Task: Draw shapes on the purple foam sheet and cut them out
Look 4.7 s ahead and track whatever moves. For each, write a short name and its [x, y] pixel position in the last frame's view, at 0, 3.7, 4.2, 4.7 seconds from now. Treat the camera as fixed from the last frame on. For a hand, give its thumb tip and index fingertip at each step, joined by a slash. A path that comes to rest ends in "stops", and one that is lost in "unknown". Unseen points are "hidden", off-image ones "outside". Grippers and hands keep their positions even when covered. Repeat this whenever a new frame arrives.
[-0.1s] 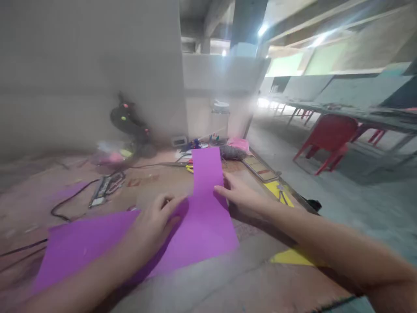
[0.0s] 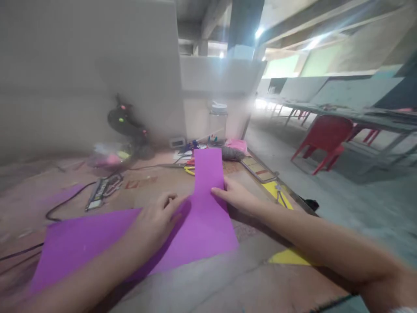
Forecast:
L-shaped purple foam sheet: [186, 237] [173, 235] [173, 235] [183, 232]

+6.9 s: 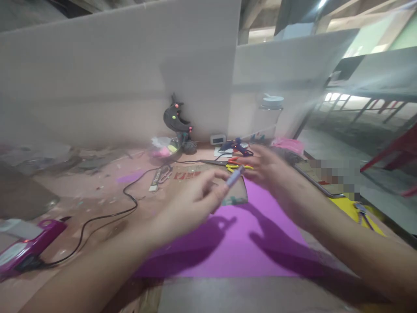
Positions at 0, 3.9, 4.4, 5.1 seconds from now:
lavender mechanical pencil: [232, 180] [242, 202] [237, 207] [257, 188]
left hand: [233, 185]/[233, 182] [181, 162]/[175, 165] [207, 180]/[205, 183] [256, 213]/[252, 227]

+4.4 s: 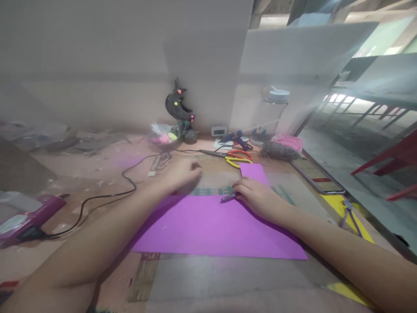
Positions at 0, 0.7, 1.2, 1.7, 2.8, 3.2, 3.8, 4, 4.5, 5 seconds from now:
L-shaped purple foam sheet: [222, 223] [222, 223] [222, 223] [222, 223] [222, 223] [222, 223] [249, 231] [244, 261] [242, 262] [237, 260]
lavender mechanical pencil: [232, 197] [253, 178] [256, 168] [256, 168] [253, 173] [254, 173] [268, 161] [273, 174] [267, 178] [268, 175]
left hand: [205, 170]/[203, 173] [250, 202]/[245, 214] [243, 204]/[244, 200] [242, 202]/[244, 199] [241, 202]/[241, 205] [241, 202]/[241, 205] [246, 244]/[241, 205] [243, 286]/[240, 228] [250, 232]/[248, 217] [238, 240]/[234, 218]
right hand: [236, 194]/[232, 195] [258, 157]/[248, 165] [265, 128]/[268, 157] [263, 130]/[268, 156] [259, 130]/[262, 156] [262, 131]/[264, 157] [279, 132]/[269, 153] [261, 172]/[261, 175] [247, 180]/[250, 181] [249, 176]/[248, 177]

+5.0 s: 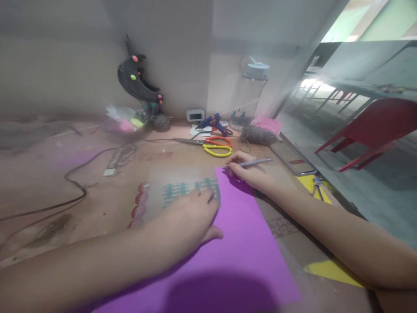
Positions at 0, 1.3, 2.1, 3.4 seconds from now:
L-shaped purple foam sheet: [218, 259] [198, 213] [261, 243] [243, 231]
lavender mechanical pencil: [249, 163] [278, 149] [270, 156] [236, 162]
left hand: [219, 239]/[215, 214] [200, 167]/[200, 164] [205, 178]/[203, 173] [203, 176]/[203, 174]
right hand: [230, 167]/[229, 167] [255, 149]/[258, 145] [239, 148]/[236, 161] [219, 166]/[222, 168]

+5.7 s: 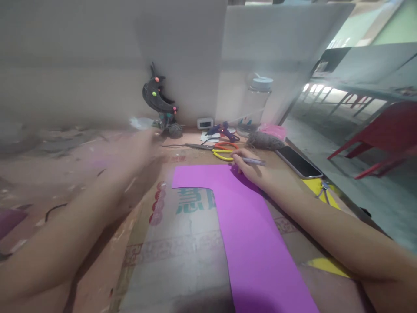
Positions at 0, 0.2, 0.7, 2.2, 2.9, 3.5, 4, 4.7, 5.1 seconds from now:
lavender mechanical pencil: [248, 161] [249, 165] [242, 169] [231, 170] [236, 171] [257, 170] [256, 178] [243, 175] [237, 174]
left hand: [173, 144]/[173, 136] [216, 164]/[219, 161] [247, 207]/[241, 189] [247, 207]/[241, 185] [248, 208]/[241, 185] [252, 216]/[240, 191] [252, 215]/[237, 188] stops
right hand: [233, 154]/[232, 158] [228, 164]/[226, 161] [232, 164]/[233, 162] [223, 164]/[220, 166] [226, 168]/[225, 169] [237, 166]/[240, 167] [239, 173]/[241, 173] [229, 172]/[230, 174] [227, 172]/[231, 173]

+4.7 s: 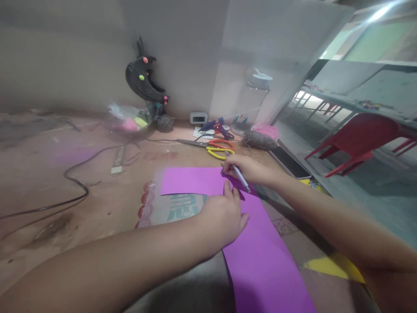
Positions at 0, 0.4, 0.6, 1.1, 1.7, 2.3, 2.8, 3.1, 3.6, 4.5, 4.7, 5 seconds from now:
lavender mechanical pencil: [239, 176] [234, 174] [236, 174] [254, 171] [255, 171] [265, 176] [265, 173] [261, 169] [279, 175] [275, 176] stops
left hand: [247, 215]/[235, 189] [248, 215]/[235, 190] [249, 214]/[235, 189] [235, 194]/[228, 183] [253, 203]/[244, 209] [218, 167]/[218, 172] [238, 185]/[238, 188] [245, 190]/[235, 201] [257, 218]/[249, 209] [261, 213]/[247, 207] stops
right hand: [225, 172]/[225, 174] [223, 173]/[227, 173] [223, 174]/[226, 174] [237, 168]/[243, 168] [240, 166]/[244, 166] [247, 165]/[235, 169] [238, 174]/[244, 179] [277, 138]/[261, 158] [293, 137]/[293, 168] [293, 134]/[296, 164] [293, 133]/[295, 163] [296, 135]/[296, 164]

